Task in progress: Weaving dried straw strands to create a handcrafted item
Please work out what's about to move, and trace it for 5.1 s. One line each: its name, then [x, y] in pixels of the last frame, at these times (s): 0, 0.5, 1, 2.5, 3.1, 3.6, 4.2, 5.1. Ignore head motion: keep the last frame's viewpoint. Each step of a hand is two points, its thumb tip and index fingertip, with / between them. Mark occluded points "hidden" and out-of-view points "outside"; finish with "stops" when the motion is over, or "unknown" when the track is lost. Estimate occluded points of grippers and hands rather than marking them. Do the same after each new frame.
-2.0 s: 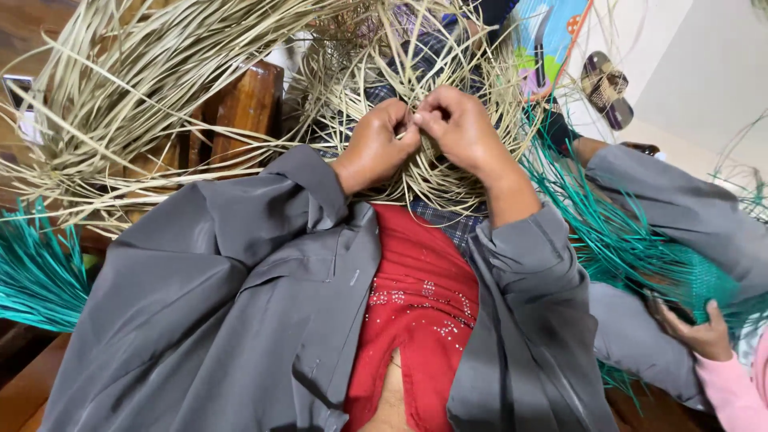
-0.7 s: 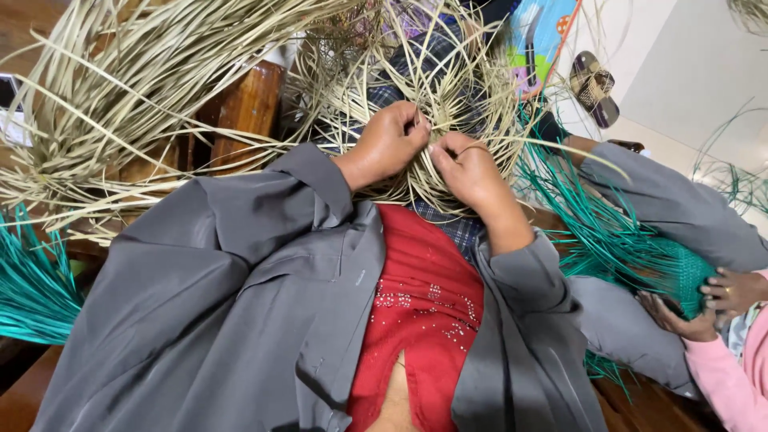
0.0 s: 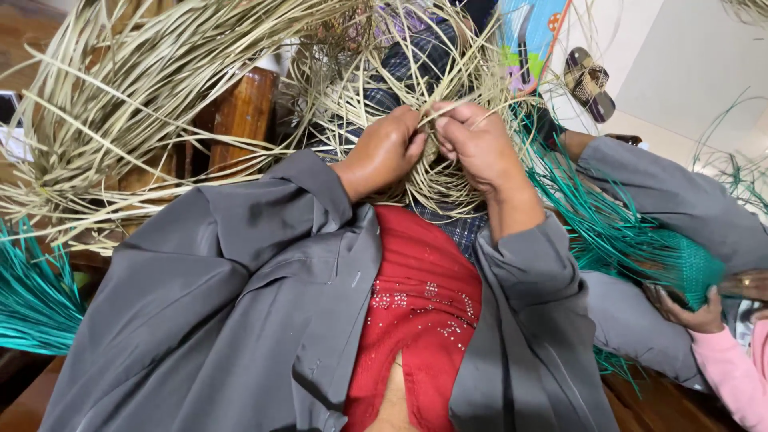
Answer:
partly woven straw piece: [432, 142] [432, 141] [434, 129] [435, 135] [429, 126] [426, 132] [420, 133] [410, 134]
left hand: [422, 137]/[415, 135] [425, 137]/[418, 135] [421, 130]/[416, 135] [432, 129]/[426, 130] [413, 135]/[411, 137] [412, 126]/[411, 130] [398, 66]/[374, 63] [400, 134]/[399, 135]
right hand: [440, 123]/[429, 106] [433, 132]/[424, 122] [431, 156]/[430, 150] [436, 138]/[449, 131] [688, 74]/[718, 69] [414, 151]/[435, 124] [416, 158]/[423, 156] [403, 129]/[402, 117]

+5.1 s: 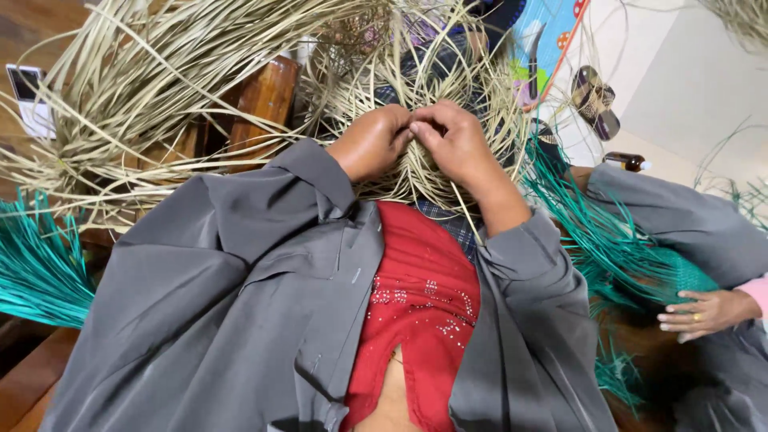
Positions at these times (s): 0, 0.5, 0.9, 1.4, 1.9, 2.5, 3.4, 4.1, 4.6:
partly woven straw piece: [420, 134] [426, 126] [434, 127] [429, 130] [433, 139] [428, 139] [433, 125] [434, 126] [434, 135]
right hand: [413, 129]/[412, 118] [425, 147]/[427, 142] [452, 135]/[455, 136] [428, 150]/[426, 146] [438, 125]/[435, 103] [418, 131]/[424, 120] [438, 151]/[434, 144] [431, 155]/[433, 147] [438, 130]/[436, 122]

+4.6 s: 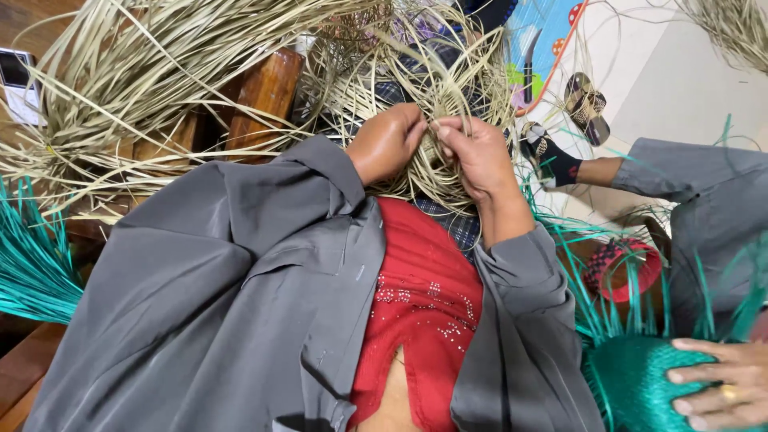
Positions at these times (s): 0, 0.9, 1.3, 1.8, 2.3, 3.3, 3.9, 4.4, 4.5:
partly woven straw piece: [432, 137] [429, 123] [429, 127] [430, 120] [433, 125] [424, 121] stops
single long straw strand: hidden hidden hidden hidden hidden [157, 177] [404, 111] [472, 125] [434, 108]
left hand: [422, 124]/[413, 133] [410, 124]/[408, 130] [394, 9]/[398, 18] [210, 5]/[204, 10] [219, 12]/[209, 14] [272, 72]/[267, 67] [192, 14]/[190, 21] [260, 51]/[258, 52] [364, 90]/[358, 104]
right hand: [439, 130]/[436, 123] [418, 153]/[426, 145] [411, 163]/[418, 165] [435, 134]/[442, 132] [428, 116]/[432, 108] [336, 98]/[338, 101] [613, 169]/[618, 178] [609, 144]/[642, 111] [519, 126]/[516, 98]

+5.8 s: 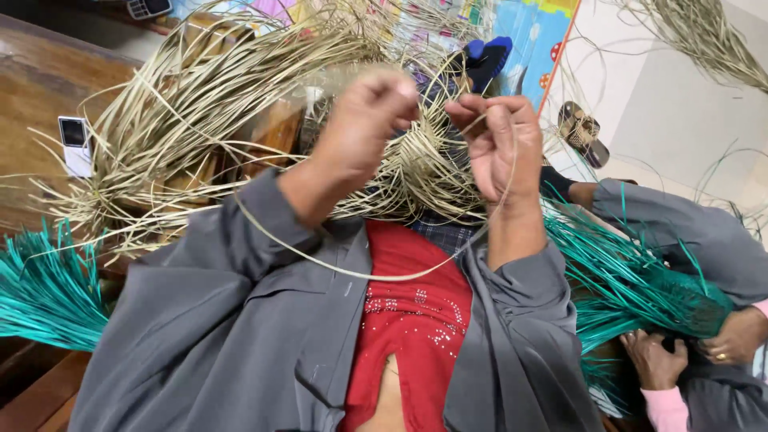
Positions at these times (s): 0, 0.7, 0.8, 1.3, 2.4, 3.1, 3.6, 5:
single long straw strand: [372, 277] [373, 278] [373, 278] [393, 272] [422, 256] [420, 251] [443, 254] [475, 109]
left hand: [408, 92]/[411, 89] [454, 111]/[449, 109] [454, 112]/[439, 111] [450, 129]/[442, 122] [458, 140]/[459, 136] [438, 115]/[442, 116] [423, 112]/[423, 119] outside
right hand: [497, 110]/[496, 104] [454, 105]/[456, 97] [454, 109]/[457, 103] [560, 108]/[574, 103] [464, 127]/[466, 124] [493, 145]/[498, 150] [594, 178]/[610, 180] outside/[763, 206]

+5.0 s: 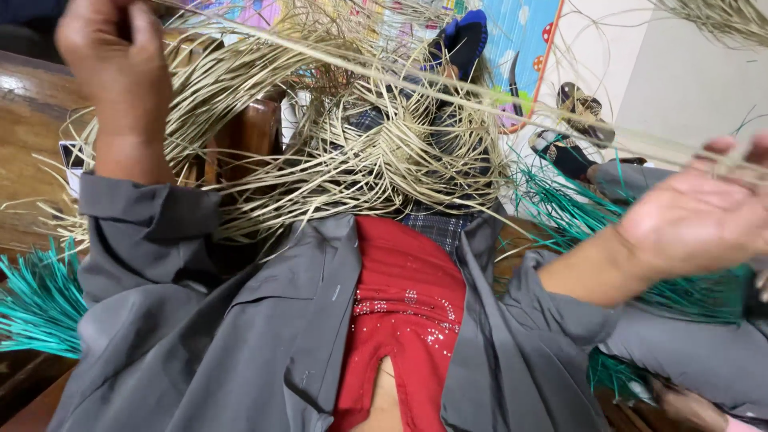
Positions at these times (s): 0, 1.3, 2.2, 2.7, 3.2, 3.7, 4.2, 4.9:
partly woven straw piece: [402, 142] [402, 142] [400, 152] [393, 148] [387, 151] [385, 145] [391, 147] [394, 150]
single long straw strand: [444, 94] [509, 122] hidden hidden hidden hidden hidden hidden
left hand: [138, 3]/[148, 3] [389, 137]/[383, 138] [380, 154]/[377, 157] [387, 153]/[386, 155] [392, 158]/[390, 161] [385, 152]/[385, 159] [388, 154]/[385, 160] [395, 157]/[391, 159]

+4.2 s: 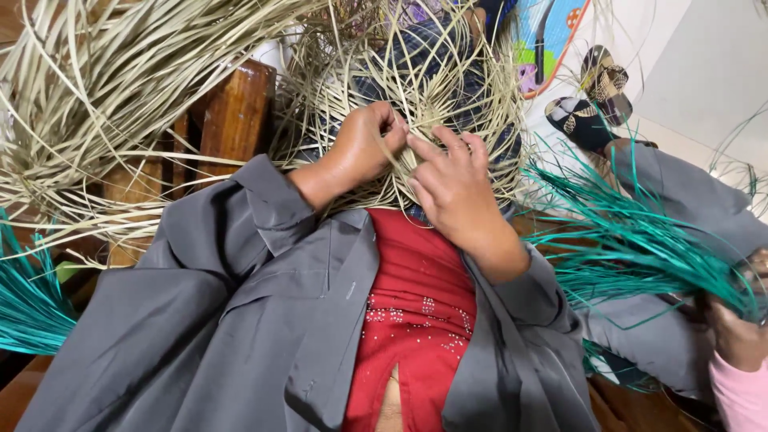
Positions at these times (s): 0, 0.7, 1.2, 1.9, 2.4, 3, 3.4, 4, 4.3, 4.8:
left hand: [403, 130]/[398, 135] [412, 136]/[406, 138] [409, 138]/[406, 142] [411, 132]/[407, 139] [414, 134]/[408, 140] [416, 134]/[412, 140] [416, 121]/[412, 133] [411, 126]/[400, 134] [407, 123]/[401, 132] [401, 136]/[393, 125]
right hand: [410, 177]/[422, 179] [428, 150]/[421, 144] [425, 132]/[418, 122] [416, 161]/[422, 158] [425, 156]/[426, 154] [441, 126]/[442, 120] [413, 153]/[419, 149] [630, 114]/[738, 93] [409, 165]/[411, 149] [409, 166]/[409, 156]

